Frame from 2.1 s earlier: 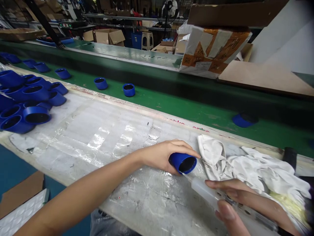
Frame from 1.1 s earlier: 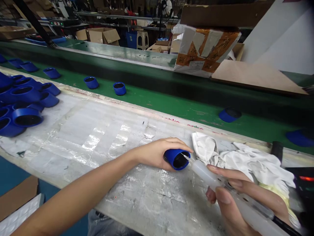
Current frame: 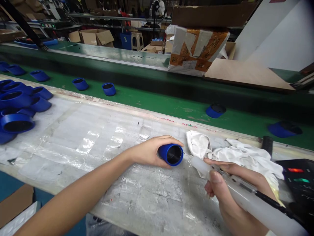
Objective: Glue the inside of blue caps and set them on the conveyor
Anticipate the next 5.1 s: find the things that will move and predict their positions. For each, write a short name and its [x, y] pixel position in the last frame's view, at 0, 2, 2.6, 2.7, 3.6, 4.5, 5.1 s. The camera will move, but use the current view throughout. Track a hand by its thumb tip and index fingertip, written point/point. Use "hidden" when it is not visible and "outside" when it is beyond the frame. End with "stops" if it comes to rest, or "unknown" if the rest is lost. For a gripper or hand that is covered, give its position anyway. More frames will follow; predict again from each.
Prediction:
glue syringe dispenser: [240, 195] [240, 182] [231, 184] [230, 184] [225, 191] [225, 197] [239, 202]
blue cap: [171, 154] [124, 83] stops
blue cap: [215, 110] [175, 146] [174, 147] [174, 148] [174, 150] [175, 151] [179, 154]
left hand: [175, 169]/[185, 149] [170, 161]/[182, 138] [169, 161]/[183, 146] [168, 162]/[183, 146] [169, 163]/[185, 152] [167, 161]/[185, 153] [173, 167]/[190, 156]
right hand: [208, 171]/[217, 167] [223, 169]/[224, 167] [209, 165]/[211, 166] [208, 166]/[210, 166] [203, 173]/[204, 173] [199, 178]/[203, 178] [204, 179]/[219, 177]

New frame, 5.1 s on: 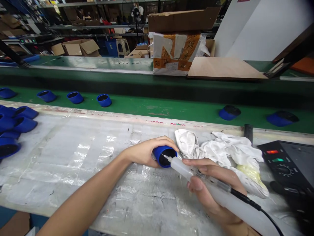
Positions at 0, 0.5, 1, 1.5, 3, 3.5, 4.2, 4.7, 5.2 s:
glue syringe dispenser: [218, 192] [224, 190] [228, 191] [226, 192] [231, 179] [248, 173] [271, 164] [262, 183] [234, 182]
blue cap: [165, 156] [164, 158] [163, 158] [163, 159] [163, 148] [122, 101] [108, 101] stops
blue cap: [230, 112] [230, 112] [230, 112] [230, 112] [230, 112] [230, 112] [221, 100] [169, 152] [165, 154]
left hand: [165, 168]/[179, 156] [162, 173]/[178, 157] [161, 172]/[178, 156] [160, 171]/[180, 157] [164, 166]/[176, 145] [128, 105]/[115, 96] [208, 112]/[200, 98] [171, 165]/[173, 145] [168, 164]/[177, 148]
right hand: [191, 176]/[199, 172] [195, 174]/[205, 168] [198, 173]/[207, 168] [198, 173]/[207, 173] [223, 169]/[229, 161] unknown

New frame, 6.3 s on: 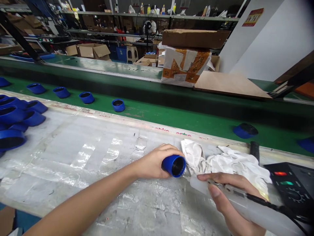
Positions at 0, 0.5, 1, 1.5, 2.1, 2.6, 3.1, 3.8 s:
glue syringe dispenser: [238, 203] [235, 205] [234, 207] [235, 205] [239, 203] [242, 204] [244, 203] [247, 204]
left hand: [171, 175]/[186, 161] [173, 175]/[186, 163] [174, 175]/[187, 165] [173, 175]/[187, 164] [168, 177]/[188, 165] [164, 180]/[186, 166] [164, 179]/[184, 164] [164, 176]/[184, 163]
right hand: [208, 180]/[208, 181] [206, 185]/[206, 185] [206, 188]/[205, 184] [208, 185]/[210, 183] [209, 184]/[215, 181] [209, 181]/[218, 178] [211, 178]/[217, 176] [212, 175]/[216, 178]

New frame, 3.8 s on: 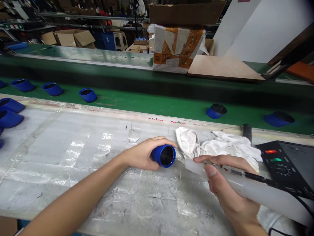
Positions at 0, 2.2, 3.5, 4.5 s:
glue syringe dispenser: [240, 186] [310, 142] [237, 161] [227, 162]
blue cap: [164, 155] [112, 95] stops
blue cap: [216, 111] [227, 124] [181, 128] [180, 132]
left hand: [159, 166]/[179, 151] [184, 140]/[180, 122] [180, 146]/[191, 135] [178, 148]/[194, 140]
right hand: [205, 161]/[210, 163] outside/[279, 128] [213, 145]/[217, 147] [207, 149]/[210, 151]

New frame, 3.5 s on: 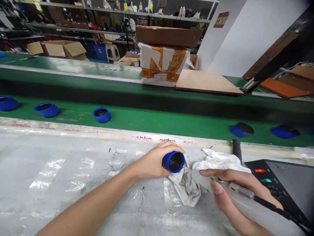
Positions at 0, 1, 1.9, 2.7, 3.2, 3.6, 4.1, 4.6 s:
glue syringe dispenser: [240, 202] [230, 204] [227, 207] [229, 202] [232, 198] [239, 199] [244, 198] [248, 202]
left hand: [174, 172]/[185, 158] [173, 174]/[189, 164] [172, 173]/[190, 165] [174, 172]/[190, 165] [175, 175]/[188, 162] [172, 175]/[188, 161] [170, 174]/[186, 158] [169, 171]/[186, 157]
right hand: [210, 177]/[215, 179] [205, 182]/[209, 184] [201, 188]/[206, 189] [210, 188]/[217, 188] [209, 187]/[222, 186] [215, 182]/[227, 178] [214, 173]/[226, 175] [213, 173]/[219, 175]

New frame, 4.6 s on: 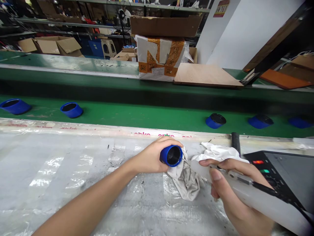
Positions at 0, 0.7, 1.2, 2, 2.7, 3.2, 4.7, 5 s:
glue syringe dispenser: [245, 192] [287, 185] [276, 172] outside [229, 205] [229, 209] [223, 220] [222, 221]
blue cap: [171, 155] [173, 147] [110, 110] [96, 112] stops
blue cap: [215, 121] [215, 121] [215, 121] [172, 155] [160, 175] [161, 176] [161, 178] [162, 178]
left hand: [168, 166]/[184, 151] [176, 168]/[176, 137] [124, 112]/[106, 97] [170, 169]/[171, 143] [166, 187]/[174, 166] [166, 187]/[175, 166] [161, 187]/[178, 171] [162, 188]/[178, 171]
right hand: [211, 165]/[217, 167] [258, 159]/[252, 155] [260, 152]/[240, 149] outside/[279, 160] [205, 187]/[207, 185] [203, 188]/[204, 187] [197, 212]/[201, 197] [193, 212]/[205, 204]

